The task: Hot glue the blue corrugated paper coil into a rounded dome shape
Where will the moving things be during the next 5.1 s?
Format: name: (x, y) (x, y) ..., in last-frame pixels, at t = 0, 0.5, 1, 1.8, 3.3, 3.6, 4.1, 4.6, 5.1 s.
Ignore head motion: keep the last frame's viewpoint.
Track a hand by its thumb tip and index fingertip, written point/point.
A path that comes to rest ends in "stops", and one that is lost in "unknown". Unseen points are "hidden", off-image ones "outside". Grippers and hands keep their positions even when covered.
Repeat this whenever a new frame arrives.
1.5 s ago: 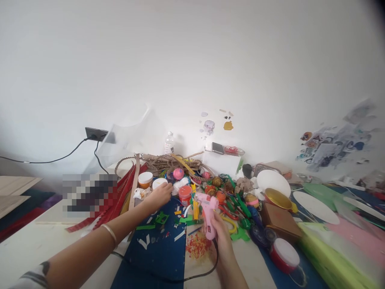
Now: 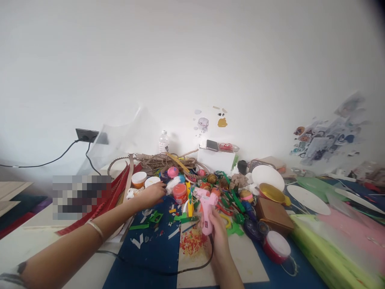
pink hot glue gun: (207, 206) (212, 208) (201, 217) (184, 234) stops
crumpled white tissue: (174, 184) (174, 184) (174, 184) (164, 181) (200, 201) (193, 207) (193, 210) (190, 202) (187, 207)
red paint jar: (180, 195) (180, 195) (180, 195) (180, 195) (180, 195) (180, 195) (179, 196) (177, 188) (178, 183)
translucent red jar lid: (180, 189) (180, 189) (180, 189) hidden (193, 180) (182, 187) (179, 191) (184, 180) (181, 178)
left hand: (165, 198)/(165, 199) (165, 192)/(166, 195) (162, 198)/(161, 201) (154, 216)/(152, 221) (174, 222)/(183, 216) (175, 204)/(173, 204) (173, 199)/(176, 183) (169, 187)/(174, 187) (180, 184)/(176, 174)
right hand: (209, 213)/(206, 215) (213, 217)/(214, 210) (203, 223)/(202, 212) (168, 174)/(167, 177) (187, 185)/(196, 180) (178, 197)/(184, 188) (178, 203)/(184, 190) (177, 187)/(183, 178) (186, 172)/(185, 181)

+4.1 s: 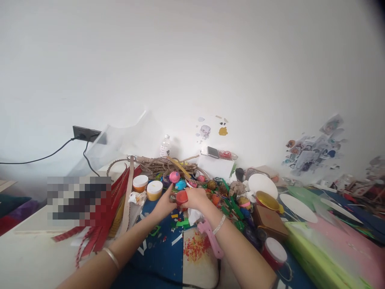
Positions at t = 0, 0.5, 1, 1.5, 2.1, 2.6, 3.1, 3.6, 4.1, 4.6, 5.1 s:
crumpled white tissue: (194, 216) (192, 208) (192, 213) (198, 218) (187, 214) (196, 211) (207, 237) (197, 247) (210, 239) (213, 238) (178, 269)
red paint jar: (182, 201) (181, 193) (185, 188) (186, 195) (183, 190) (154, 180) (156, 180) stops
translucent red jar lid: (182, 196) (187, 186) (187, 184) (193, 191) (184, 185) (162, 176) (156, 175) stops
left hand: (175, 204)/(177, 188) (174, 192)/(176, 192) (188, 189)/(183, 179) (189, 189)/(190, 192) (183, 188)/(182, 180) (164, 182)/(155, 174) (161, 184)/(151, 177) (184, 247)/(193, 225) (183, 240)/(196, 230) (173, 242)/(178, 232) (170, 231)/(180, 224)
right hand: (181, 208)/(186, 195) (181, 192)/(187, 184) (193, 177)/(190, 186) (191, 195)/(196, 191) (189, 180)/(181, 191) (194, 185)/(193, 185) (211, 211)/(208, 217) (194, 246)/(197, 242) (214, 242)/(211, 234) (215, 239)/(212, 232) (177, 281)/(172, 269)

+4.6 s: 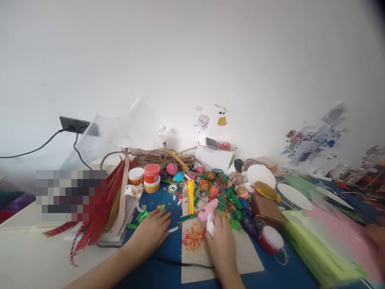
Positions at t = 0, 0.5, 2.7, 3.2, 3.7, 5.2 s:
pink hot glue gun: (208, 212) (208, 212) (208, 212) (208, 212) (208, 212) (221, 218)
crumpled white tissue: (211, 227) (177, 257) (188, 207) (184, 193) hidden (190, 186)
yellow utility knife: (191, 197) (191, 197) (179, 193) (187, 187) stops
left hand: (171, 232)/(176, 222) (168, 221)/(178, 214) (181, 247)/(192, 230) (181, 237)/(190, 220) (178, 226)/(179, 211) (184, 235)/(190, 218)
right hand: (213, 228)/(210, 222) (175, 269)/(170, 258) (188, 205)/(184, 205) (178, 190)/(179, 184) (171, 193)/(171, 187) (219, 235)/(224, 218)

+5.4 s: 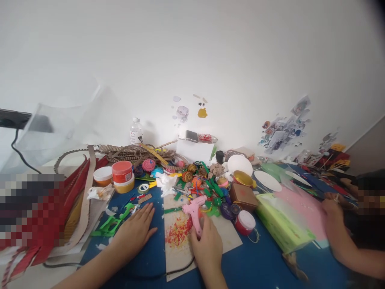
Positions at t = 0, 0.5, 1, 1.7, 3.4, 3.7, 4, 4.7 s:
left hand: (156, 227)/(158, 210) (150, 220)/(149, 208) (147, 205)/(150, 209) (149, 203)/(149, 210) (140, 208)/(147, 208) (137, 215)/(137, 219) unknown

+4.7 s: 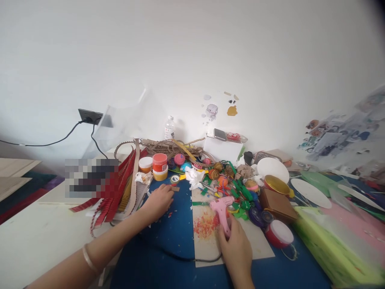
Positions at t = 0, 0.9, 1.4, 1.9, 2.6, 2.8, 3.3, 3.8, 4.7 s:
small tape roll: (175, 179) (175, 179) (175, 179) (170, 186) (172, 182) (173, 174) stops
left hand: (171, 200)/(175, 197) (175, 197)/(167, 185) (179, 200)/(172, 187) (181, 201)/(177, 192) (183, 196)/(181, 187) (183, 187)/(178, 180) (183, 185)/(179, 179) (169, 189)/(174, 189) (178, 186)/(178, 180)

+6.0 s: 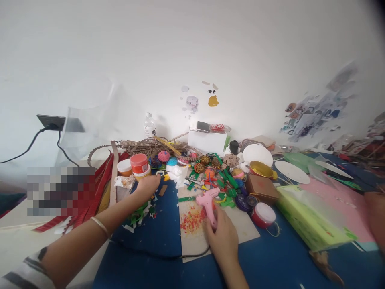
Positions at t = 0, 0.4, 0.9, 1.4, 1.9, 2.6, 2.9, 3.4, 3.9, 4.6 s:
pink hot glue gun: (208, 202) (208, 202) (208, 203) (208, 204) (197, 201) (188, 199) (192, 203) stops
right hand: (210, 218)/(214, 206) (210, 219)/(215, 204) (210, 219)/(215, 205) (211, 219)/(214, 204) (201, 217)/(200, 201) (189, 212)/(185, 205) (189, 211)/(187, 211) (186, 210)/(186, 218) (187, 209)/(187, 216) (186, 210)/(186, 214)

